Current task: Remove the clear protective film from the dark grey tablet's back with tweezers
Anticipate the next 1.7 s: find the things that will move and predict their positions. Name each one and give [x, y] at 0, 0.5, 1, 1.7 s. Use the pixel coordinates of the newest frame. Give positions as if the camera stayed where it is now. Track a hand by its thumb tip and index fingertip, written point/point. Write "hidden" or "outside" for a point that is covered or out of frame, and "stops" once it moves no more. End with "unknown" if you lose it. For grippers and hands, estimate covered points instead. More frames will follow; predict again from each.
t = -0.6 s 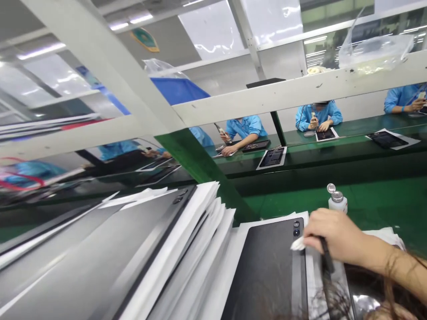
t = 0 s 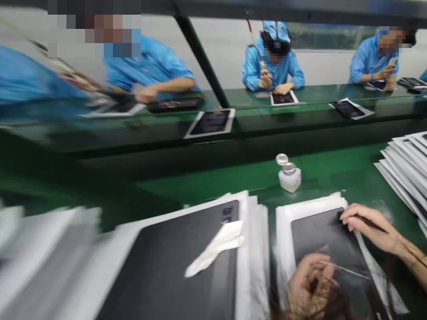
black tweezers: [367, 222] [374, 269] [375, 245] [367, 245]
clear protective film: [340, 269] [338, 276] [351, 288] [350, 293]
left hand: [331, 264]/[328, 262] [331, 261]/[317, 246] [334, 269]/[335, 274] [331, 269]/[333, 274]
right hand: [348, 220]/[341, 223] [345, 267]/[350, 278] [363, 249]/[345, 250] [350, 263]/[357, 259]

